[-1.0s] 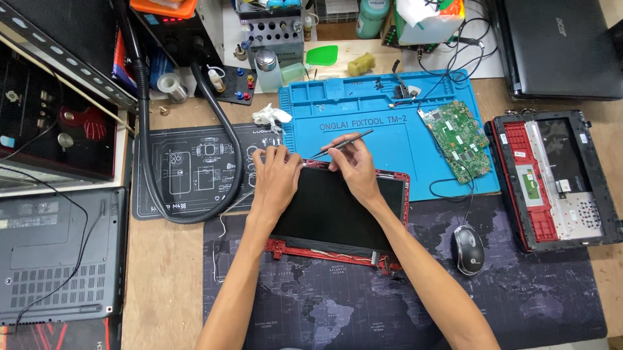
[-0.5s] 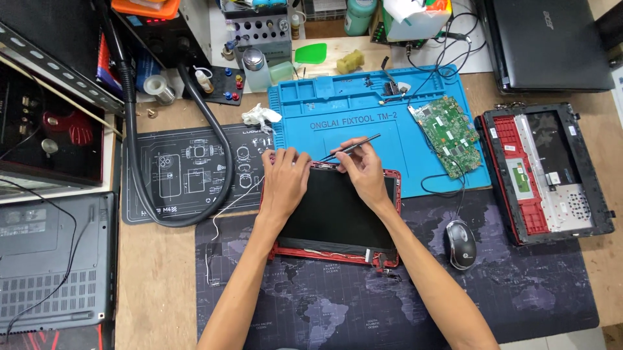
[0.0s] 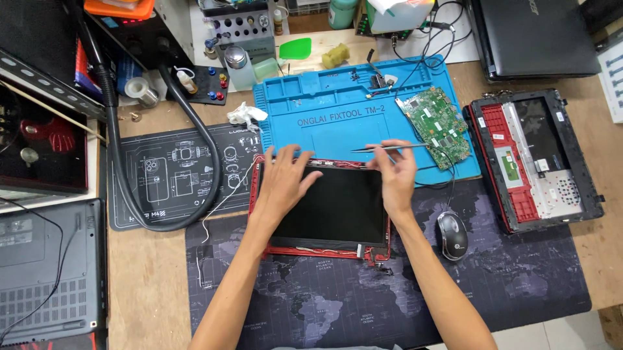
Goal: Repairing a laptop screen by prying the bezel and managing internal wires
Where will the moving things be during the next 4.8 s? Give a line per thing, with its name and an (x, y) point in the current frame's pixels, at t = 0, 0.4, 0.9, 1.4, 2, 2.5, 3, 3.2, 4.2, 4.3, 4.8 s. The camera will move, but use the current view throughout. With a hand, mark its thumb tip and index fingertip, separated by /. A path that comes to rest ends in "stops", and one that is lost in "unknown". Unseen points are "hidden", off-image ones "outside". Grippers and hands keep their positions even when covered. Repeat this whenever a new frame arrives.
red-framed laptop screen with white wire: (321, 208) (319, 207) (303, 196) (286, 187) (288, 133) (245, 103) (280, 174) (297, 199) (307, 202) stops
metal tweezers: (389, 148) (406, 156) (422, 160) (427, 160) (405, 207) (315, 237) (379, 196) (372, 205) (384, 153) (380, 154) (382, 167)
left hand: (317, 174)/(312, 155) (346, 177)/(344, 155) (325, 155)/(308, 148) (287, 138)/(273, 141) (235, 123)/(243, 129) (196, 133)/(195, 151) (226, 165)/(225, 165) (248, 177)/(247, 174) (251, 186)/(251, 171) (247, 188)/(251, 175) (240, 142)/(249, 137)
right hand: (379, 148)/(384, 143) (394, 155)/(400, 152) (416, 156)/(420, 155) (425, 156)/(424, 154) (405, 207)/(387, 220) (286, 264)/(306, 260) (358, 225)/(376, 221) (356, 227)/(372, 225) (385, 163)/(390, 146) (387, 161)/(378, 156) (375, 167)/(373, 154)

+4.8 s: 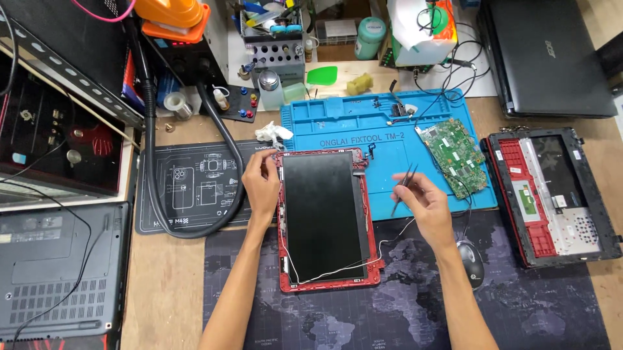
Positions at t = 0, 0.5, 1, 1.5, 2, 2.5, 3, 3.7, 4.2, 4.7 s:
red-framed laptop screen with white wire: (325, 219) (325, 219) (325, 219) (325, 219) (325, 219) (325, 219) (325, 219) (327, 221) (330, 238) (327, 238)
metal tweezers: (403, 191) (391, 168) (294, 83) (284, 51) hidden hidden hidden hidden hidden hidden
thin black-handled screwdriver: hidden hidden hidden hidden hidden (246, 61) (358, 175) (373, 224) (389, 226) (419, 195)
left hand: (268, 158)/(277, 153) (263, 160)/(273, 154) (261, 161)/(271, 154) (261, 160)/(271, 154) (261, 159)/(271, 154) (261, 160)/(271, 154) (264, 160)/(272, 153) (288, 214)/(282, 192) (295, 233)/(296, 217) (355, 191)/(355, 174)
right hand: (397, 190)/(395, 178) (372, 168)/(376, 165) (297, 82)/(299, 82) (281, 50)/(286, 50) (277, 58)/(278, 46) (240, 63)/(247, 58) (371, 117)/(370, 131) (376, 188)/(374, 202) (387, 192)/(381, 205) (454, 176)/(449, 170)

